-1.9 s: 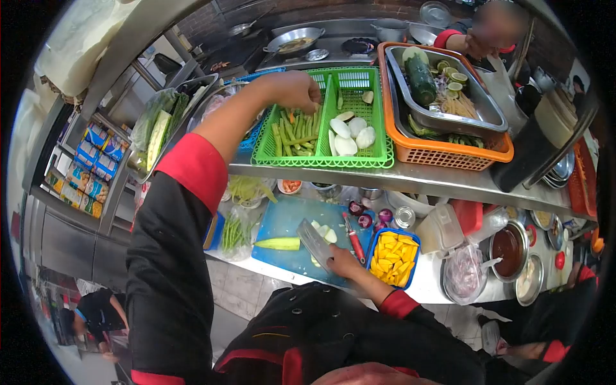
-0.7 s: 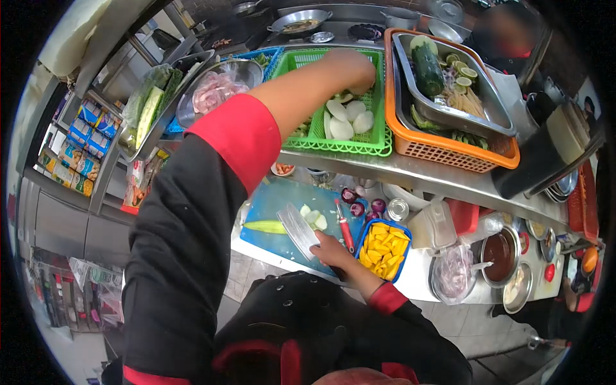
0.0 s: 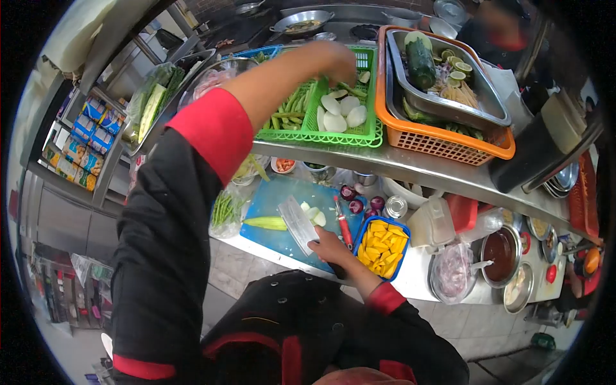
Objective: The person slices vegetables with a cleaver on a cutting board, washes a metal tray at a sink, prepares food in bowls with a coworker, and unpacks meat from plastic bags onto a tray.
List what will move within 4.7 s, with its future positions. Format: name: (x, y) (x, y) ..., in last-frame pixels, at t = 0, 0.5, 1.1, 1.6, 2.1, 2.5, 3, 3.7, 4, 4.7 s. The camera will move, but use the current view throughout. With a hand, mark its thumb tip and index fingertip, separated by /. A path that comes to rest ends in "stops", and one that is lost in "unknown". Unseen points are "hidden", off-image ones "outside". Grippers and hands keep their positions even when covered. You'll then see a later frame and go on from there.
cleaver with wooden handle: (301, 227) (295, 225) (271, 225) (278, 216) (285, 208) (287, 222) (286, 224) (279, 217) (278, 214) (283, 215)
small green vegetable scrap: (352, 90) (305, 88) (169, 230) hidden hidden hidden hidden hidden hidden hidden
left hand: (342, 80)/(332, 77) (306, 82)/(283, 76) (170, 238)/(174, 233) (104, 318)/(108, 314) (224, 234)/(224, 228) (275, 227)/(281, 215) (275, 226)/(280, 215) stops
right hand: (311, 241)/(314, 229) (305, 238)/(308, 227) (279, 238)/(280, 228) (298, 221)/(300, 209) (293, 222)/(296, 216) (295, 240)/(300, 233) (288, 242)/(295, 237) (281, 237)/(286, 232) (281, 234)/(287, 228) (285, 237)/(291, 232)

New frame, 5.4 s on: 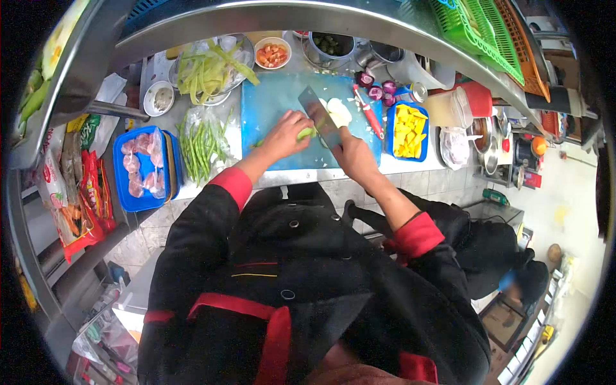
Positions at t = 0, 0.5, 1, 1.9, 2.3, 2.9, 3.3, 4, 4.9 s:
cleaver with wooden handle: (320, 119) (307, 119) (315, 123) (297, 121) (302, 122) (316, 119) (313, 119) (308, 123) (292, 126)
left hand: (307, 135)/(312, 122) (303, 135)/(307, 123) (301, 137)/(304, 125) (294, 136)/(295, 125) (291, 140)/(293, 130) (300, 139)/(307, 127) (296, 140)/(304, 126) (291, 141)/(299, 128) (281, 146)/(287, 135)
right hand: (336, 145)/(340, 134) (325, 144)/(329, 135) (332, 149)/(336, 139) (316, 146)/(318, 135) (319, 149)/(322, 136) (334, 145)/(339, 134) (331, 146)/(335, 136) (329, 149)/(331, 136) (315, 152)/(317, 139)

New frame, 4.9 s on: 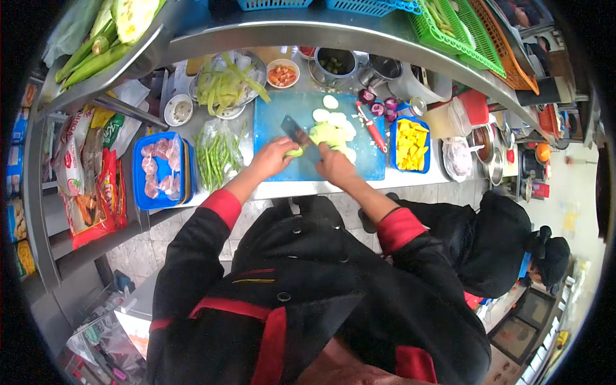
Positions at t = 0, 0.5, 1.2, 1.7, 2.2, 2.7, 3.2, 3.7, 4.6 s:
cleaver with wooden handle: (300, 139) (294, 142) (299, 146) (317, 171) (263, 123) (261, 117) stops
peeled green gourd: (294, 153) (291, 154) (279, 173) (309, 139) (239, 254) (205, 325) hidden hidden hidden
left hand: (290, 157)/(296, 147) (288, 156)/(292, 147) (285, 177)/(282, 163) (315, 140)/(307, 129) (244, 251)/(240, 260) (214, 327)/(205, 327) outside (158, 300)/(131, 299) (323, 162)/(291, 130)
right hand: (321, 162)/(323, 151) (316, 164)/(317, 153) (330, 159)/(332, 150) (347, 178)/(347, 170) (294, 118)/(289, 115) (261, 135)/(259, 134) (204, 212)/(203, 210) (265, 222)/(264, 216) (323, 103)/(328, 96)

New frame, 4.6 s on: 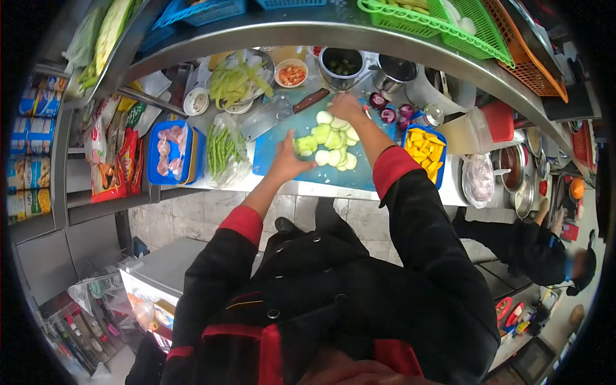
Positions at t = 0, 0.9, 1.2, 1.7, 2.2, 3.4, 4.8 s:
large handful of gourd slices: (325, 137) (327, 132) (326, 132) (442, 20) outside outside outside
left hand: (315, 164)/(289, 128) (326, 151)/(323, 109) (332, 147)/(327, 120) (405, 48)/outside outside (413, 14)/outside (342, 163)/(333, 136)
right hand: (330, 104)/(337, 98) (332, 147)/(324, 109) (326, 146)/(321, 124) (429, 72)/outside outside unknown

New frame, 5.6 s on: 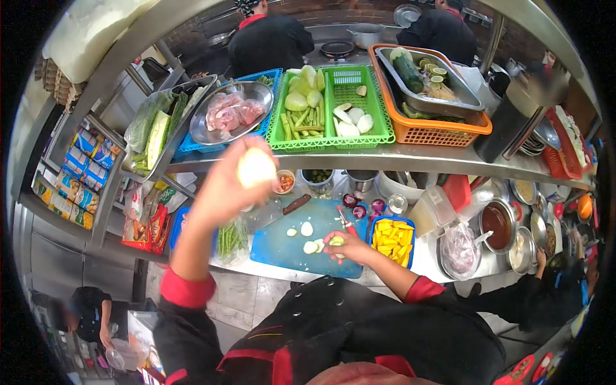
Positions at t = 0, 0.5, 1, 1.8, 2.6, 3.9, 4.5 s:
small handful of gourd slices: (255, 168) (304, 91) (313, 81) (305, 84) (305, 84) (305, 84) hidden
few pale green gourd slices: (336, 242) (359, 249) (367, 250) (349, 152) hidden hidden hidden
stack of round pale gourd slices: (313, 246) (313, 246) (313, 246) (313, 246) (313, 246) (287, 89) hidden
left hand: (277, 179)/(270, 150) (301, 90)/(284, 55) (320, 66)/(315, 60) (302, 65)/(304, 46) (279, 223)/(280, 215) (310, 235)/(313, 224) (283, 232)/(289, 224)
right hand: (325, 249)/(325, 241) (346, 253)/(345, 247) (354, 256)/(353, 248) (316, 163)/(326, 155) (292, 223)/(289, 212) (283, 95)/(290, 72) (287, 71)/(302, 62)

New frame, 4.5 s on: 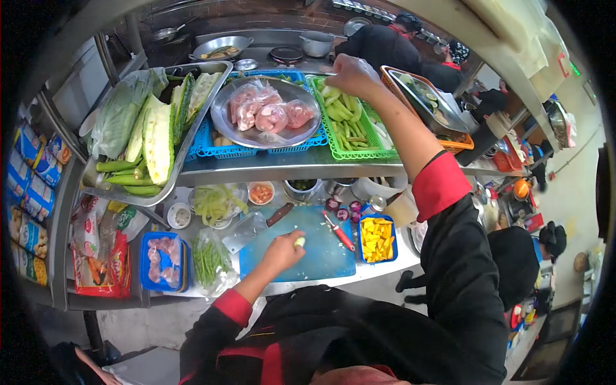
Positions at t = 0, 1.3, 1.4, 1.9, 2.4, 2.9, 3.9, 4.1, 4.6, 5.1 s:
cleaver with wooden handle: (251, 229) (251, 229) (251, 229) (251, 229) (251, 229) (251, 229) (294, 236) (315, 236) (288, 224) (288, 224)
red-handled peeler: (340, 234) (340, 234) (340, 234) (340, 234) (338, 228) (342, 227) (351, 212) stops
left hand: (299, 244)/(301, 234) (369, 57)/(335, 58) (364, 57)/(332, 49) (389, 56)/(361, 38) (306, 232)/(303, 207) (251, 267)/(252, 252) (217, 264)/(212, 249) (246, 263)/(243, 251) (279, 277)/(279, 265) (310, 269)/(307, 259)
right hand: (330, 78)/(339, 72) (417, 229)/(412, 225) (417, 230)/(412, 225) (389, 232)/(387, 228) (349, 247)/(346, 238) (337, 232)/(344, 224) (316, 257)/(318, 248) (327, 262)/(333, 256) (344, 257)/(350, 254) (385, 261)/(385, 262)

